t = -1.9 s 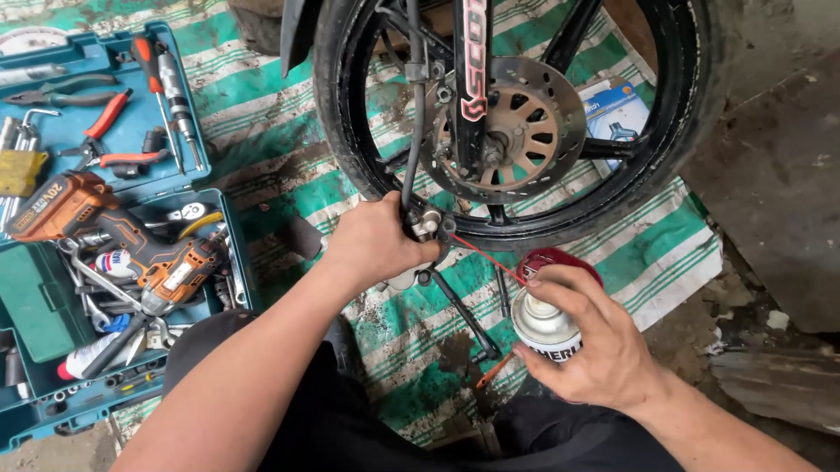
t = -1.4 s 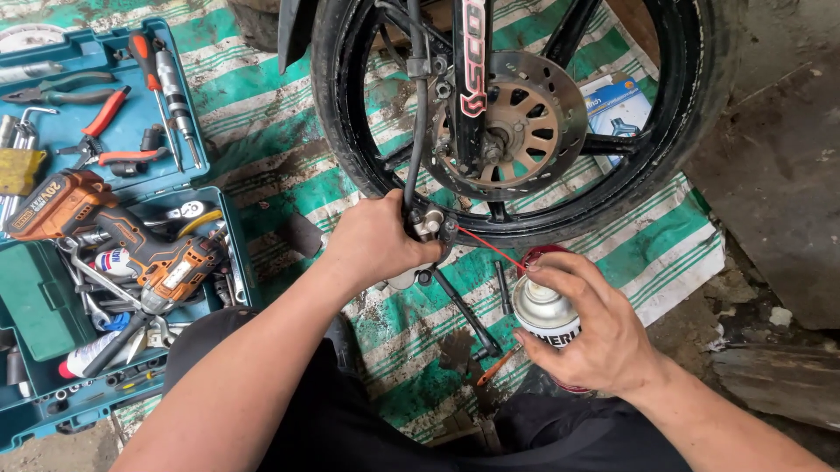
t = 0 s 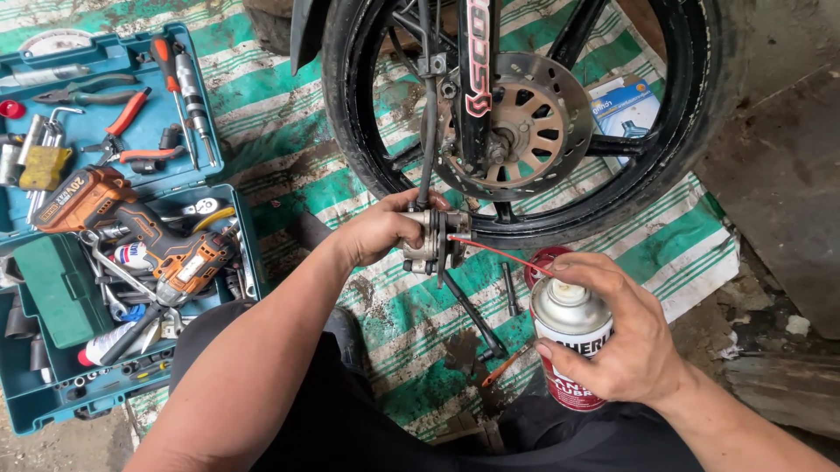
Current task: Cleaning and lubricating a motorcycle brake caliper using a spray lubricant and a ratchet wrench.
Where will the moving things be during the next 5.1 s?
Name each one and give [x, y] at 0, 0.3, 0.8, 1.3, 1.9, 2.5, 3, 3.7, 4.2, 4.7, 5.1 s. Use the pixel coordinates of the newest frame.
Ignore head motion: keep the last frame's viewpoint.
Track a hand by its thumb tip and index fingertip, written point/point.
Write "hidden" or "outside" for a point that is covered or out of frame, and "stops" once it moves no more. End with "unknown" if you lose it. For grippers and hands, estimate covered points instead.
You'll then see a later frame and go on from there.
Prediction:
red and white spray lubricant can: [572, 341] [573, 340] [576, 341] [654, 300] [676, 320] [678, 299] stops
metal brake caliper: [432, 241] [432, 241] [431, 241] [441, 250] [446, 248] [449, 248] [433, 259] [415, 241] [435, 250] [427, 250] [440, 231]
black ratchet wrench: [475, 319] [475, 319] [475, 319] [475, 319] [475, 319] [475, 319] [461, 306] [499, 318] [557, 252] [517, 243] [522, 218]
left hand: [410, 238]/[445, 210] [411, 238]/[444, 209] [409, 239]/[442, 209] [425, 241]/[447, 216] [434, 214]/[461, 226] [428, 217]/[449, 213] [416, 213]/[447, 217] [392, 184]/[416, 200] [424, 193]/[441, 210] [423, 198]/[439, 212] [455, 229]/[442, 194]
right hand: [543, 349]/[560, 274] [544, 349]/[560, 275] [546, 349]/[561, 274] [666, 327]/[673, 240] [677, 320]/[724, 312] [618, 326]/[616, 306] [465, 331]/[469, 333] [495, 325]/[486, 310] [566, 274]/[534, 244] [505, 271]/[504, 241] [552, 203]/[510, 229]

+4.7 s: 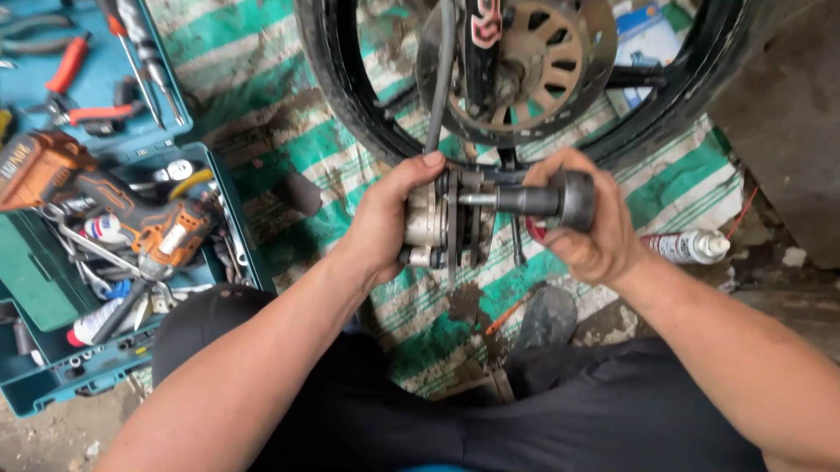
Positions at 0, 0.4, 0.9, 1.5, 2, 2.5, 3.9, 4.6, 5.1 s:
metal brake caliper: [444, 218] [456, 194] [462, 181] [459, 181] [454, 188] [452, 173] [464, 191] [458, 173] [461, 185]
black ratchet wrench: [558, 210] [559, 179] [548, 176] [549, 242] [557, 182] [532, 236] [564, 176] [542, 197] [538, 259]
left hand: [439, 159]/[453, 173] [478, 193]/[454, 150] [525, 216]/[473, 162] [480, 227]/[435, 137] [512, 222]/[477, 179] [481, 211]/[429, 136] [503, 190]/[476, 177] [502, 201]/[457, 158] [484, 215]/[436, 139]
right hand: [539, 240]/[529, 202] [589, 158]/[534, 189] [594, 126]/[538, 189] [553, 142]/[525, 210] [550, 171]/[535, 186] [544, 137]/[518, 202] [535, 189]/[553, 147] [554, 167]/[532, 206] [546, 152]/[523, 221]

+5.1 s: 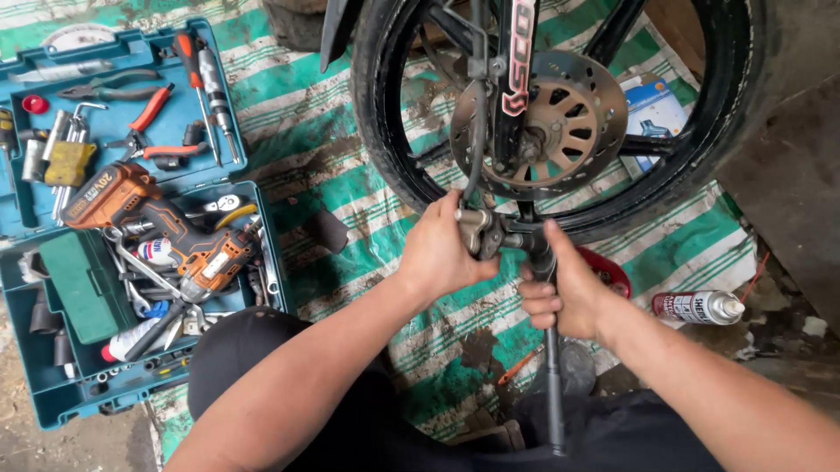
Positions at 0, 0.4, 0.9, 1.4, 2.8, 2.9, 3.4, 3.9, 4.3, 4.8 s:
metal brake caliper: [479, 232] [482, 239] [472, 225] [474, 226] [469, 219] [470, 229] [478, 243] [470, 220] [474, 237] [475, 250]
black ratchet wrench: [549, 302] [568, 240] [539, 293] [536, 298] [543, 281] [538, 306] [566, 237] [552, 255] [557, 219] [551, 241]
left hand: [499, 260]/[459, 191] [513, 250]/[487, 231] [506, 249]/[462, 212] [518, 261]/[449, 197] [509, 250]/[469, 217] [498, 257]/[447, 198] [505, 242]/[479, 238] [501, 245]/[468, 205] [495, 240]/[477, 226] [500, 243]/[484, 235]
right hand: [556, 208]/[535, 267] [541, 244]/[551, 226] [565, 203]/[535, 255] [570, 206]/[531, 262] [567, 205]/[536, 261] [558, 206]/[528, 262] [532, 253]/[563, 212] [549, 221]/[541, 243] [535, 219]/[538, 222] [519, 250]/[548, 217]

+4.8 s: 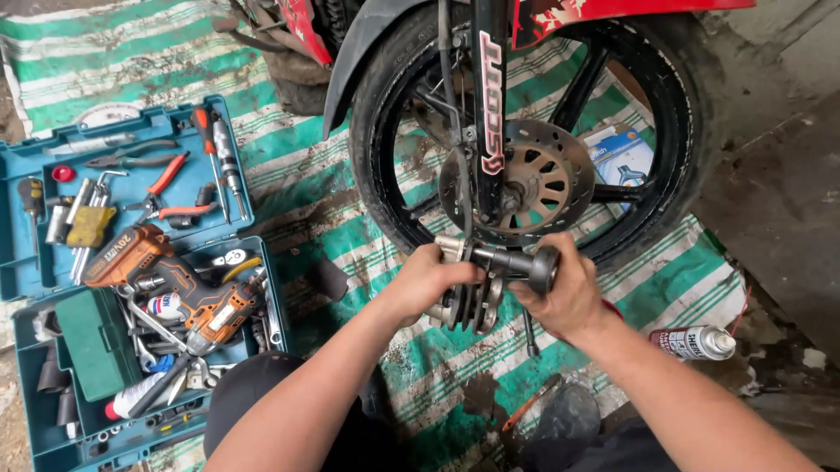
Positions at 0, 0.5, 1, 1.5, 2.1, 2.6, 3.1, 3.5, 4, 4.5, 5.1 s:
metal brake caliper: [467, 283] [459, 257] [467, 263] [469, 272] [470, 285] [472, 286] [483, 292] [485, 290] [521, 293] [514, 276] [490, 282]
black ratchet wrench: [538, 273] [533, 328] [531, 327] [542, 347] [530, 321] [536, 322] [567, 311] [569, 312] [568, 349] [587, 353] [629, 387]
left hand: [489, 276]/[475, 269] [486, 288]/[450, 253] [493, 288]/[463, 261] [501, 301]/[447, 238] [477, 260]/[480, 262] [474, 273]/[478, 262] [483, 282]/[501, 270] [484, 284]/[497, 267] [537, 329]/[510, 261] [544, 307]/[499, 258] [514, 303]/[496, 261]
right hand: [508, 282]/[535, 251] [532, 249]/[519, 293] [540, 254]/[523, 295] [550, 258]/[523, 307] [543, 287]/[515, 249] [552, 292]/[528, 255] [588, 296]/[547, 254] [589, 297]/[553, 256] [571, 329]/[580, 292] [566, 300]/[561, 280] [621, 341]/[629, 312]

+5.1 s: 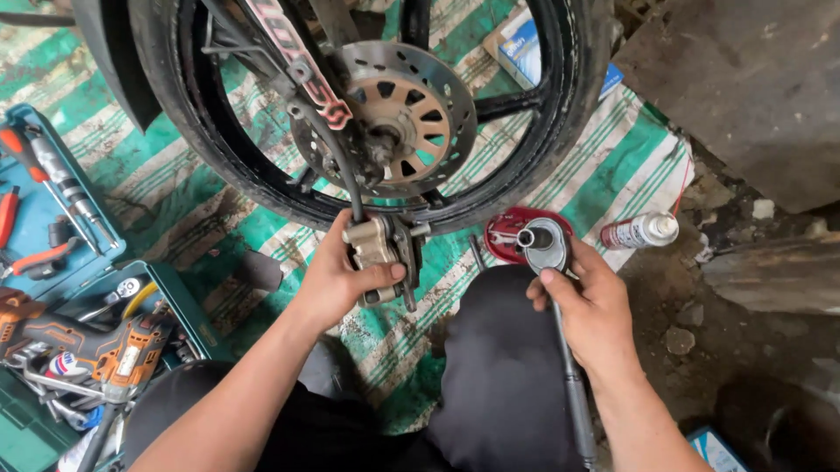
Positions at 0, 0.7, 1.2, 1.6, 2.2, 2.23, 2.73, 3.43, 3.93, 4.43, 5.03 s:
red and white spray lubricant can: [639, 232] [639, 232] [639, 232] [639, 232] [639, 232] [639, 232] [639, 232] [639, 232] [651, 235] [763, 210] [549, 250]
metal brake caliper: [382, 257] [377, 258] [374, 264] [370, 260] [375, 258] [375, 258] [375, 258] [372, 260] [381, 255] [388, 236] [388, 233]
black ratchet wrench: [563, 321] [542, 315] [564, 338] [560, 294] [560, 303] [559, 305] [565, 312] [581, 351] stops
left hand: [411, 274]/[387, 229] [395, 271]/[378, 225] [374, 279]/[371, 225] [375, 276]/[370, 225] [382, 274]/[379, 225] [381, 275]/[379, 226] [379, 277]/[376, 224] [378, 277]/[374, 224] [398, 272]/[376, 224] [411, 261]/[363, 226] [406, 263]/[353, 232]
right hand: [547, 276]/[552, 240] [528, 324]/[532, 277] [557, 330]/[564, 263] [550, 326]/[553, 285] [569, 330]/[563, 292] [569, 335]/[563, 295] [554, 341]/[547, 301] [663, 228]/[709, 197] [662, 222]/[709, 226] [758, 219]/[759, 162] [532, 267]/[515, 221]

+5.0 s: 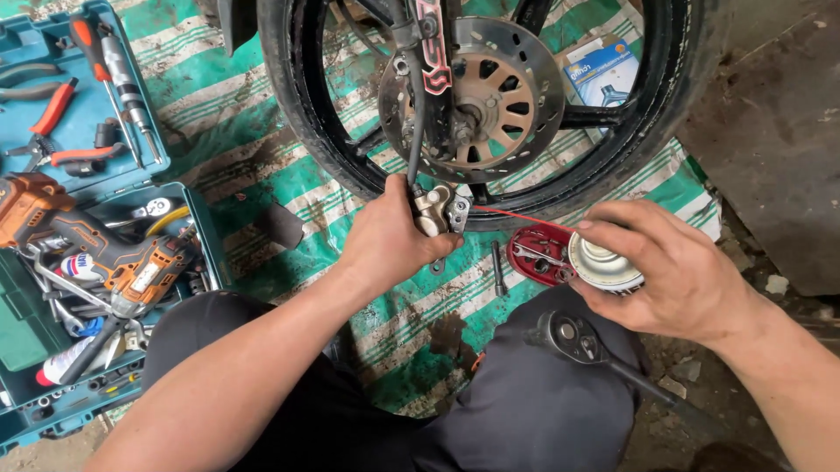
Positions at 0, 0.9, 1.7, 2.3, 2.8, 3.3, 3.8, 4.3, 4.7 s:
red and white spray lubricant can: [605, 261] [607, 261] [619, 270] [626, 271] [718, 288] [661, 276] [667, 269] stops
metal brake caliper: [441, 212] [439, 213] [426, 230] [426, 234] [394, 230] [393, 227] [404, 237] [413, 256] [415, 251]
black ratchet wrench: [619, 368] [619, 368] [619, 368] [619, 368] [619, 368] [619, 368] [618, 355] [807, 280] [530, 317]
left hand: [452, 245]/[406, 203] [451, 246]/[406, 197] [431, 256]/[434, 197] [423, 259]/[430, 198] [396, 256]/[397, 199] [389, 250]/[390, 192] [395, 252]/[402, 195] [392, 245]/[422, 204] [392, 205]/[415, 210]
right hand: [583, 275]/[588, 224] [582, 275]/[591, 226] [586, 296]/[606, 243] [597, 303]/[617, 246] [722, 274]/[783, 271] [656, 276]/[709, 267] [598, 397]/[616, 335] [731, 326]/[721, 249] [530, 290]/[513, 293]

